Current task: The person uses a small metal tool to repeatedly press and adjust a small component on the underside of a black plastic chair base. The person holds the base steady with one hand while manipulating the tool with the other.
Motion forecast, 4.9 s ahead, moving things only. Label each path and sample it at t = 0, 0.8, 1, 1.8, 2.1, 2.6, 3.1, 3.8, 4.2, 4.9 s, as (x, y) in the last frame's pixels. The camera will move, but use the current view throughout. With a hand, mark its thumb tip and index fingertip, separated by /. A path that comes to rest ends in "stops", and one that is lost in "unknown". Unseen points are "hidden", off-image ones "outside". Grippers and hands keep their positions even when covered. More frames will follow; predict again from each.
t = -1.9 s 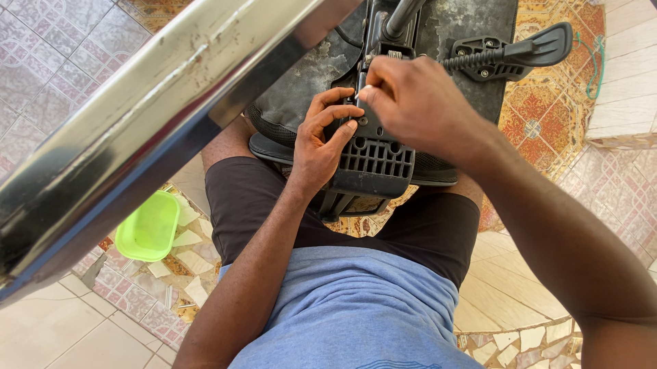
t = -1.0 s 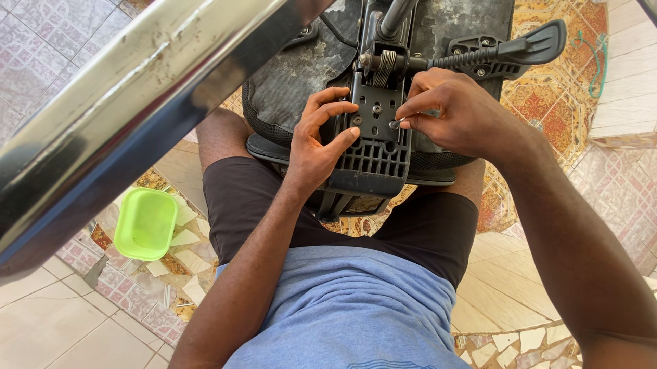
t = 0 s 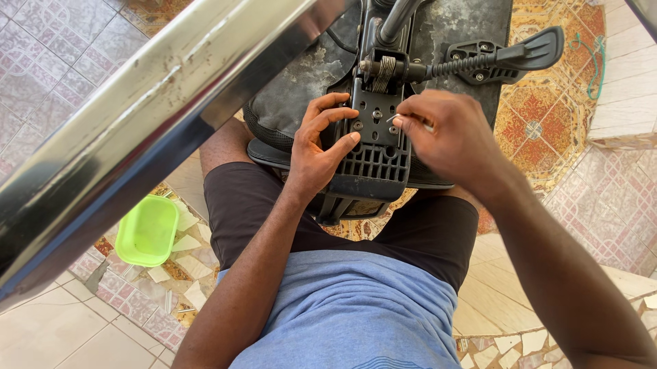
small silver Allen key: (396, 118) (399, 125) (394, 128) (385, 111) (382, 111) (379, 113) (390, 104) (381, 112) (388, 128) (382, 111)
right hand: (398, 122)/(400, 118) (402, 127)/(396, 124) (400, 130)/(402, 134) (387, 113)/(386, 107) (386, 114)/(382, 108) (384, 115)/(385, 117) (381, 107)/(380, 100) (388, 113)/(384, 108) (384, 108)/(386, 117) (383, 115)/(387, 109)

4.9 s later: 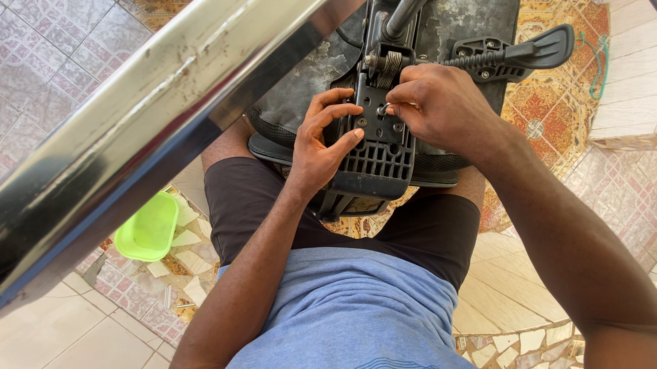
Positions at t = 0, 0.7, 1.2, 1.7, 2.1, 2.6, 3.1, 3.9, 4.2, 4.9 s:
small silver Allen key: (388, 107) (398, 135) (390, 105) (392, 136) (406, 101) (390, 105) (388, 105) (397, 104) (396, 103) (382, 109)
right hand: (389, 111)/(394, 105) (386, 95)/(391, 107) (393, 106)/(389, 102) (388, 109)/(390, 119) (392, 106)/(390, 96) (396, 105)/(392, 102) (398, 105)/(391, 106) (391, 111)/(392, 106) (390, 109)/(391, 105) (387, 105)/(387, 111)

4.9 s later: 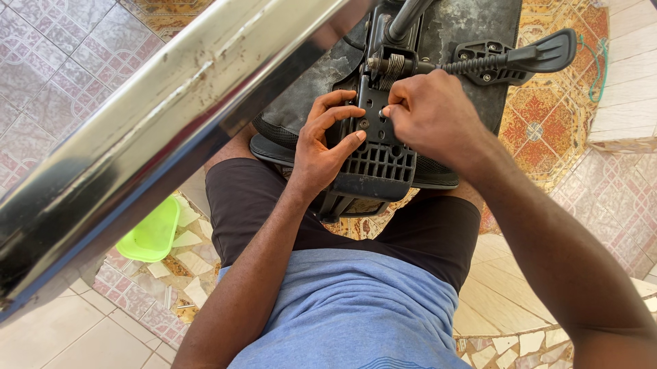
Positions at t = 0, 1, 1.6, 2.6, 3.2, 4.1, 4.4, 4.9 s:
small silver Allen key: (384, 112) (420, 122) (405, 128) (415, 116) (412, 122) (371, 117) (372, 117) (368, 120)
right hand: (388, 107)/(389, 114) (416, 124)/(417, 117) (409, 131)/(410, 134) (418, 120)/(412, 114) (411, 126)/(407, 119) (373, 118)/(374, 112) (375, 121)/(371, 115) (366, 121)/(366, 130)

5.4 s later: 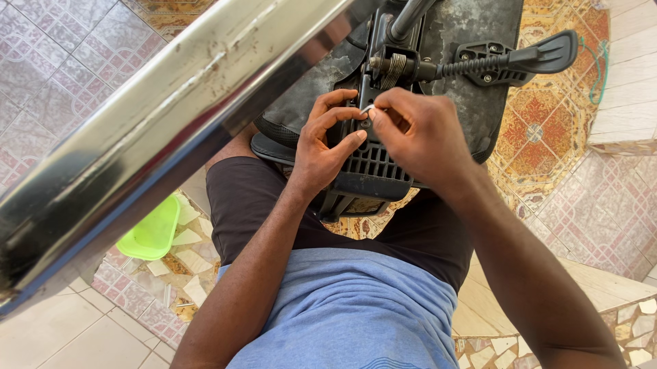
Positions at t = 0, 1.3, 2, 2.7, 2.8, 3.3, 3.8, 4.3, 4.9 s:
small silver Allen key: (369, 109) (370, 120) (371, 122) (413, 106) (421, 115) (418, 125) (411, 125) (404, 130) (412, 121)
right hand: (376, 114)/(375, 113) (378, 120)/(381, 127) (369, 129)/(371, 134) (417, 110)/(416, 108) (427, 117)/(425, 117) (419, 129)/(414, 120) (412, 130)/(409, 133) (406, 123)/(408, 140) (415, 124)/(411, 114)

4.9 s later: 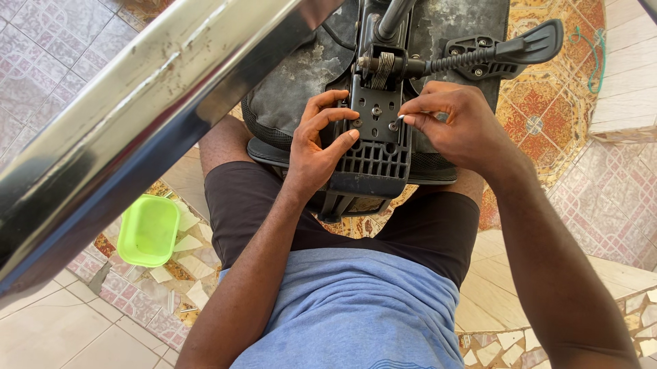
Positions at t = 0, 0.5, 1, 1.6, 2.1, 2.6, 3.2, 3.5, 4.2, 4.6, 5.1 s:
small silver Allen key: (402, 117) (401, 119) (398, 123) (392, 97) (382, 101) (383, 105) (376, 96) (399, 99) (383, 101) (383, 105) (382, 107)
right hand: (405, 121)/(401, 111) (406, 117)/(396, 117) (405, 125)/(412, 134) (399, 100)/(397, 91) (388, 104)/(384, 98) (392, 105)/(383, 101) (376, 101)/(381, 107) (389, 105)/(387, 95) (386, 102)/(383, 100) (390, 105)/(383, 102) (391, 108)/(382, 104)

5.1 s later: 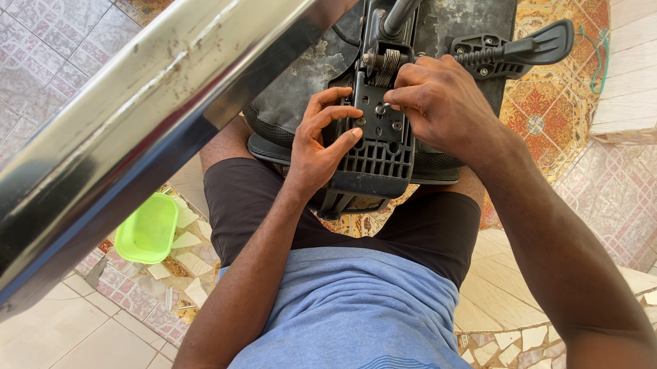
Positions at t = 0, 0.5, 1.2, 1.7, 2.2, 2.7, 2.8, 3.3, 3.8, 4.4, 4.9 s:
small silver Allen key: (387, 106) (393, 133) (407, 99) (384, 106) (388, 106) (377, 102) (370, 108) (366, 112) (365, 116) (366, 117) (386, 97)
right hand: (396, 106)/(387, 102) (393, 106)/(392, 115) (392, 109)/(390, 101) (398, 103)/(386, 98) (391, 106)/(391, 110) (381, 105)/(384, 110) (374, 108)/(374, 106) (373, 113)/(365, 112) (376, 119)/(367, 115) (368, 118)/(374, 123) (389, 103)/(388, 94)

